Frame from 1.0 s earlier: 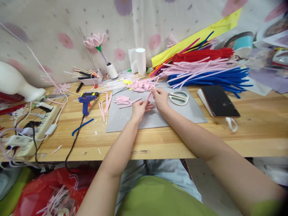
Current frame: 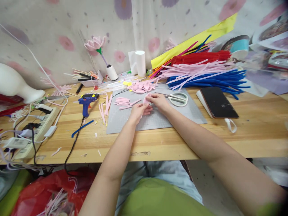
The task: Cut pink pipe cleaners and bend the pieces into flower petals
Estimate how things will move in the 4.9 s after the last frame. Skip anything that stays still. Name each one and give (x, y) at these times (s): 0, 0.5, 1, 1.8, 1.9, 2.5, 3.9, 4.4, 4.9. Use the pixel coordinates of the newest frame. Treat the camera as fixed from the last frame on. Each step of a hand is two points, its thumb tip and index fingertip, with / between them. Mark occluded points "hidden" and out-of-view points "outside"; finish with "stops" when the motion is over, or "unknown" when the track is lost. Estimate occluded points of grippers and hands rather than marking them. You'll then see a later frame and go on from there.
pink pipe cleaner petal: (147, 101) (145, 103) (144, 103) (142, 108) (142, 108) (141, 109) (142, 107) (141, 106) (139, 100)
left hand: (150, 103)/(150, 105) (150, 103)/(150, 106) (148, 102)/(148, 105) (148, 106)/(147, 109) (148, 106)/(147, 109) (148, 107)/(147, 110) (148, 106)/(147, 109) (146, 105)/(147, 107) (138, 98)/(141, 95)
right hand: (145, 97)/(147, 100) (146, 98)/(145, 100) (145, 98)/(144, 100) (144, 104)/(148, 107) (144, 104)/(148, 106) (143, 104)/(148, 106) (143, 99)/(148, 104) (142, 99)/(146, 103) (138, 105)/(141, 103)

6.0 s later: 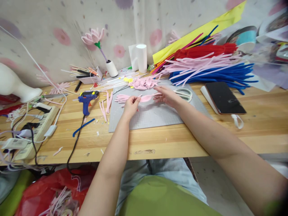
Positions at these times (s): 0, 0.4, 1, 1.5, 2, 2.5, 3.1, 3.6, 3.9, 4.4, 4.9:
pink pipe cleaner petal: (146, 98) (151, 101) (150, 99) (151, 97) (152, 96) (145, 99) (143, 102) (141, 101) stops
left hand: (142, 98)/(140, 102) (150, 101)/(147, 105) (150, 99)/(145, 104) (152, 101)/(147, 105) (151, 99)/(147, 104) (145, 102)/(143, 104) (142, 99)/(141, 99) (142, 100)/(143, 98) (141, 100)/(141, 99) (142, 100)/(141, 99) (142, 97)/(141, 99)
right hand: (153, 89)/(154, 92) (148, 98)/(151, 95) (147, 96)/(150, 96) (147, 98)/(149, 98) (147, 96)/(149, 97) (150, 95)/(151, 93) (146, 104)/(147, 106) (145, 104)/(147, 107) (143, 105)/(146, 109) (143, 104)/(145, 108) (141, 104)/(145, 106)

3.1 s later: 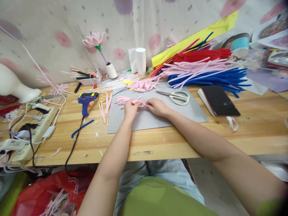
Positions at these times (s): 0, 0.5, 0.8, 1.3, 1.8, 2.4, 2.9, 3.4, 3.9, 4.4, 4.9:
left hand: (141, 101)/(140, 101) (141, 102)/(142, 100) (140, 101)/(139, 101) (141, 102)/(140, 101) (141, 99)/(140, 101) (138, 96)/(138, 97) (142, 98)/(140, 102) (140, 98)/(138, 99) (142, 100)/(140, 103) (139, 96)/(141, 98) (142, 99)/(140, 99)

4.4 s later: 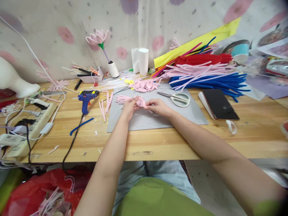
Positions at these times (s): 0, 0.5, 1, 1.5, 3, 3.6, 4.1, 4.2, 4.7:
pink pipe cleaner petal: (141, 103) (140, 104) (141, 103) (141, 102) (120, 95) (126, 93) (128, 92) (124, 92) (116, 91)
pink pipe cleaner petal: hidden hidden hidden hidden (140, 87) (137, 95) (135, 94) (131, 90) (123, 89)
left hand: (140, 96)/(142, 98) (144, 99)/(141, 99) (143, 98)/(143, 99) (142, 100)/(142, 100) (128, 97)/(129, 98) (134, 98)/(135, 99) (137, 99)/(137, 101) (133, 98)/(134, 98) (127, 96)/(128, 96)
right hand: (144, 108)/(145, 109) (143, 109)/(143, 109) (143, 108)/(143, 108) (144, 107)/(145, 107) (144, 91)/(142, 89) (139, 90)/(136, 91) (133, 88)/(132, 86) (136, 86)/(136, 85) (145, 93)/(148, 93)

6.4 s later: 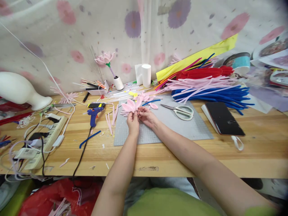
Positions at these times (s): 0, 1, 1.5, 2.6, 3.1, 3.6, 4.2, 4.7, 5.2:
pink pipe cleaner petal: (127, 108) (122, 109) (121, 110) (126, 112) (129, 112) (131, 113) (130, 112) (111, 114) (110, 115)
pink pipe cleaner petal: (131, 105) (126, 106) (124, 108) (133, 105) (133, 107) (134, 108) (134, 106) (114, 110) (113, 111)
pink pipe cleaner petal: (138, 104) (131, 104) (129, 105) (141, 105) (139, 105) (140, 106) (142, 109) (120, 106) (119, 106)
small pink pipe cleaner petal: (153, 106) (153, 106) hidden (153, 108) (148, 106) (148, 107) (144, 100) (152, 106) (147, 107)
left hand: (137, 110)/(138, 112) (128, 108)/(130, 110) (131, 109)/(132, 110) (138, 111)/(139, 112) (143, 113)/(144, 117) (144, 114)/(144, 118) (140, 112)/(139, 117) (119, 109)/(122, 115) (119, 110)/(120, 115)
right hand: (138, 114)/(140, 109) (158, 98)/(156, 98) (147, 104)/(148, 103) (145, 109)/(143, 109) (143, 106)/(146, 107) (141, 107)/(147, 111) (147, 99)/(146, 104) (153, 107)/(152, 104) (147, 107)/(146, 107)

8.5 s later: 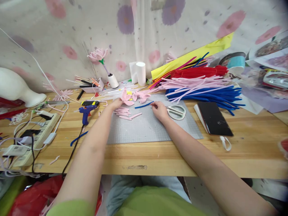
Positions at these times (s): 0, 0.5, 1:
short blue pipe cleaner piece: (144, 106) (143, 107) (138, 112)
left hand: (125, 103)/(126, 103) (107, 103)/(109, 100) (105, 114)/(104, 113)
right hand: (154, 107)/(150, 106) (154, 107)/(150, 105) (147, 107)/(144, 104)

